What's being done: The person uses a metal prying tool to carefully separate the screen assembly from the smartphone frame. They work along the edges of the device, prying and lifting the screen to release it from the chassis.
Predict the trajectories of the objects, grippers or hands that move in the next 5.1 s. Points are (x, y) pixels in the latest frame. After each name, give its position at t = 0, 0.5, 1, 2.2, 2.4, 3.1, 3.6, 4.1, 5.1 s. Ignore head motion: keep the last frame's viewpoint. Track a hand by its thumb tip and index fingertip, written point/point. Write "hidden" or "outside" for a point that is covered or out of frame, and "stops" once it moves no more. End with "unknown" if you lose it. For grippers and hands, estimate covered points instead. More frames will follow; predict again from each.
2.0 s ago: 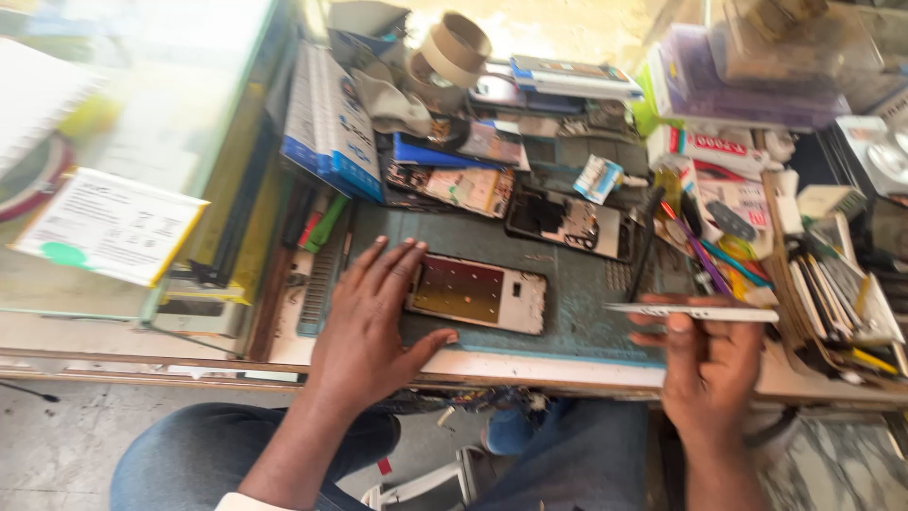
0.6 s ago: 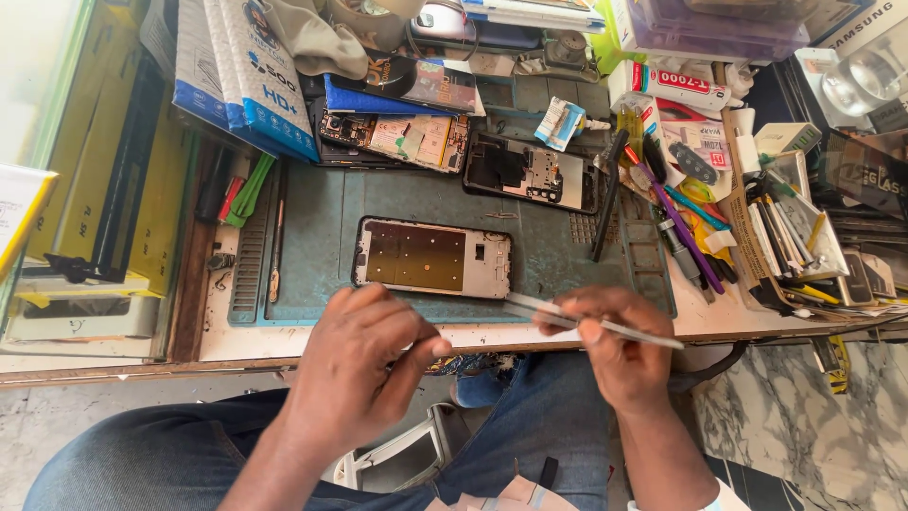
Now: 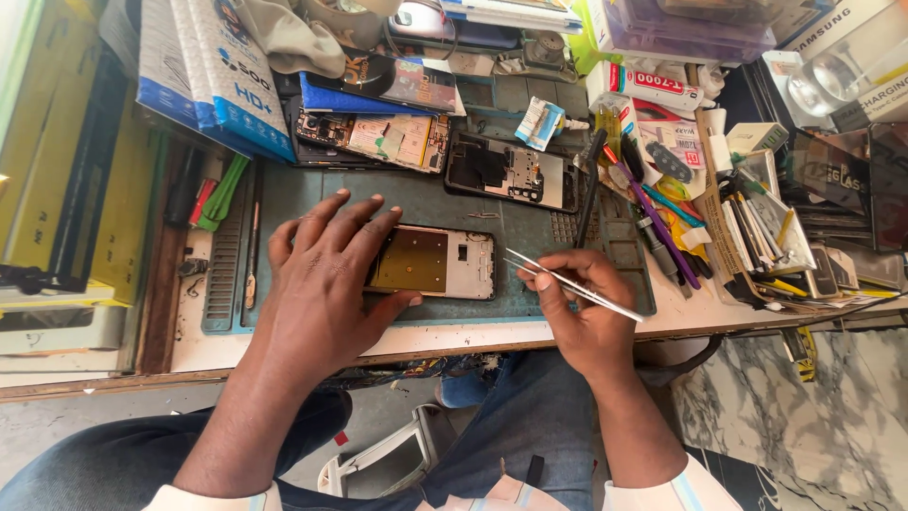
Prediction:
smartphone frame with reflective panel: (417, 261) (413, 261) (399, 301) (395, 308) (393, 308) (394, 309) (394, 312) (392, 315) (392, 319)
metal tweezers: (575, 285) (568, 290) (561, 295) (528, 320) (527, 320) (505, 300) (510, 305) (507, 288) (524, 300)
left hand: (413, 298)/(391, 209) (418, 305)/(390, 212) (417, 340)/(355, 262) (421, 351)/(360, 278) (422, 352)/(363, 275) (424, 356)/(365, 279) stops
right hand: (539, 278)/(545, 264) (533, 278)/(535, 265) (522, 284)/(525, 267) (488, 300)/(492, 284) (487, 300)/(491, 284) (470, 278)/(474, 266) (476, 285)/(481, 275) (470, 270)/(476, 263) (476, 284)/(485, 274)

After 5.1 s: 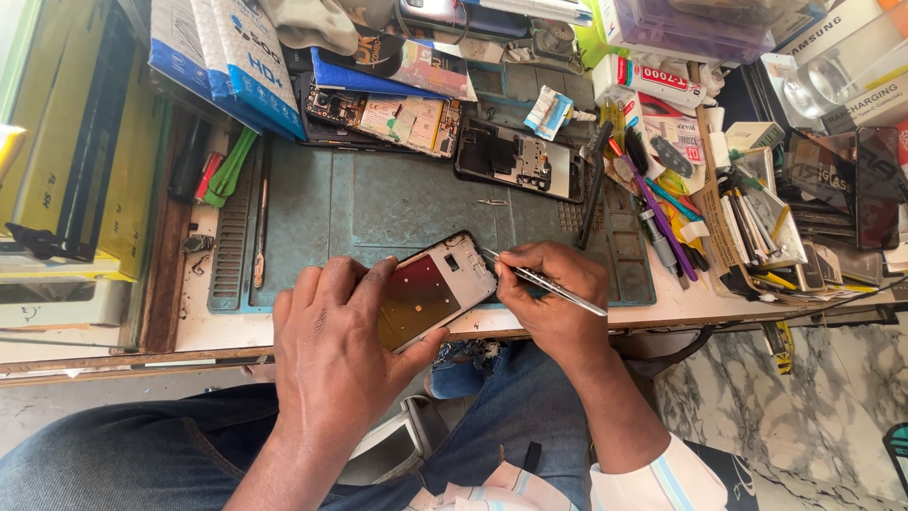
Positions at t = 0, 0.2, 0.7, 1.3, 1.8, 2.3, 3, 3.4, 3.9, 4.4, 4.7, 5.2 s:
metal tweezers: (545, 284) (534, 280) (535, 279) (519, 290) (517, 276) (522, 279) (559, 272) (558, 306) (542, 306) (554, 295) (533, 286) (536, 295)
left hand: (439, 336)/(384, 261) (440, 336)/(386, 259) (439, 336)/(383, 261) (441, 338)/(387, 259) (440, 336)/(385, 264) (439, 332)/(383, 261) (439, 343)/(393, 263) (416, 342)/(405, 246) (419, 341)/(404, 248) (417, 342)/(402, 250) (424, 340)/(403, 249) (419, 345)/(404, 250)
right hand: (497, 267)/(506, 257) (493, 262)/(499, 252) (490, 257)/(500, 249) (489, 266)/(491, 257) (479, 259)/(483, 248) (482, 254)/(493, 250) (511, 258)/(519, 244) (507, 286)/(518, 280) (497, 281)/(507, 275) (504, 276)/(513, 270) (488, 277)/(499, 271) (487, 275)/(502, 273)

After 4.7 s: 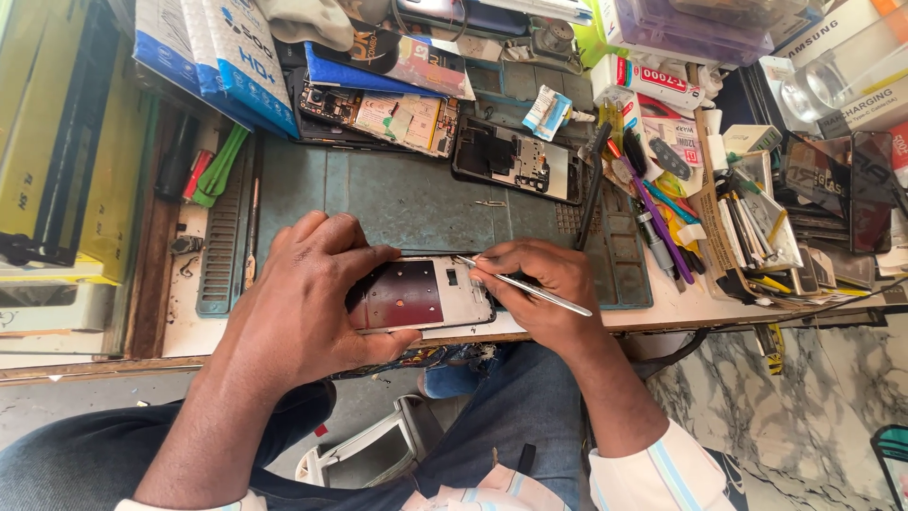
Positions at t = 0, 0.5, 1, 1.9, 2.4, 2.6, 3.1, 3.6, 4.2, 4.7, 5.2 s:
metal tweezers: (524, 285) (526, 294) (542, 307) (539, 316) (529, 290) (520, 287) (566, 291) (555, 299) (576, 336) (543, 295) (542, 303)
left hand: (414, 341)/(393, 250) (409, 346)/(393, 250) (411, 345)/(388, 249) (411, 343)/(385, 251) (412, 339)/(386, 251) (407, 344)/(383, 252) (387, 345)/(376, 233) (394, 347)/(374, 243) (393, 357)/(374, 248) (390, 374)/(378, 253) (398, 354)/(382, 251)
right hand: (479, 277)/(489, 270) (478, 275)/(492, 273) (493, 281)/(507, 279) (491, 286)/(504, 282) (479, 271)/(492, 271) (466, 273)/(479, 270) (512, 276)/(517, 263) (497, 288)/(492, 268) (535, 342)/(527, 312) (508, 310)/(503, 283) (503, 304)/(507, 294)

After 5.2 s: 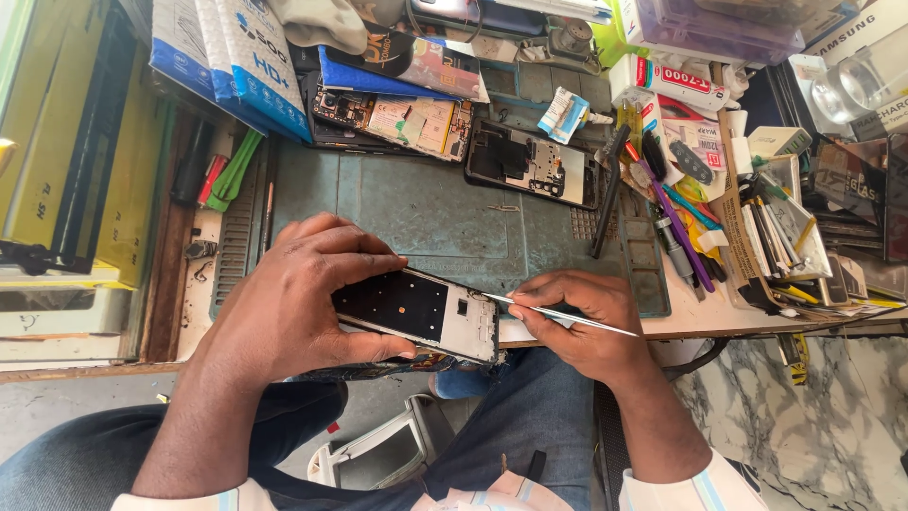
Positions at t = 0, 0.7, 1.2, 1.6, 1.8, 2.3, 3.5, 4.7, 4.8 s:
metal tweezers: (559, 314) (532, 315) (524, 306) (546, 308) (513, 296) (501, 298) (542, 308) (550, 314) (538, 312)
right hand: (519, 313)/(524, 303) (490, 311)/(497, 299) (483, 307)/(491, 298) (500, 306)/(514, 300) (470, 299)/(478, 287) (460, 299)/(472, 288) (497, 306)/(509, 296) (505, 306)/(510, 297) (496, 304)/(503, 296)

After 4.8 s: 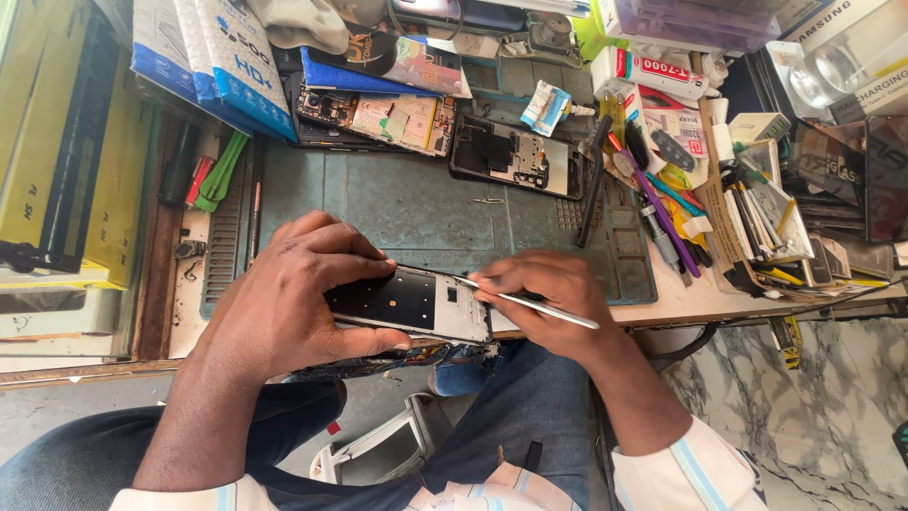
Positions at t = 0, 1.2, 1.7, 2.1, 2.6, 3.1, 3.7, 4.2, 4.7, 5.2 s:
smartphone frame with reflective panel: (400, 299) (395, 266) (393, 266) (390, 270) (393, 267) (395, 264) (391, 268) stops
metal tweezers: (526, 302) (545, 298) (511, 310) (532, 292) (521, 310) (497, 309) (502, 308) (534, 303) (518, 306) (537, 292)
left hand: (408, 354)/(389, 265) (398, 308)/(360, 221) (401, 312)/(360, 229) (401, 314)/(355, 233) stops
right hand: (485, 297)/(491, 288) (498, 279)/(507, 273) (482, 278)/(492, 276) (484, 264)/(498, 261) (483, 274)/(496, 271) (474, 270)/(484, 271) (474, 275)/(481, 267) (490, 275)/(498, 267) (483, 275)/(492, 269) (496, 266)/(502, 260)

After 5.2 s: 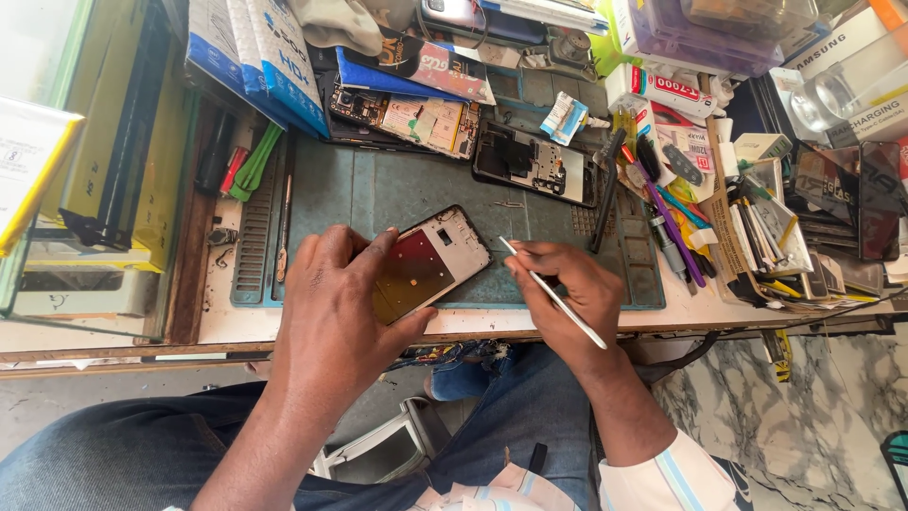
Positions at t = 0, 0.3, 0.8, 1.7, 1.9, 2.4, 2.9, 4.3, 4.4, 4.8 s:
smartphone frame with reflective panel: (416, 267) (416, 266) (416, 269) (410, 319) (410, 318) (408, 314) (410, 313) (426, 290) stops
metal tweezers: (553, 294) (553, 293) (584, 301) (545, 307) (535, 318) (496, 302) (521, 298) (596, 284) stops
left hand: (422, 314)/(389, 228) (422, 312)/(389, 227) (428, 315)/(387, 228) (427, 369)/(373, 278) (427, 372)/(378, 280) (424, 373)/(374, 273) (424, 369)/(375, 269) (434, 341)/(396, 245) (435, 341)/(397, 246) (427, 340)/(391, 247)
right hand: (514, 267)/(522, 262) (516, 266)/(524, 254) (535, 277)/(543, 262) (496, 294)/(501, 286) (487, 300)/(496, 293) (461, 282)/(467, 277) (473, 279)/(485, 278) (597, 289)/(625, 254) (656, 255)/(668, 246) (719, 269)/(725, 254)

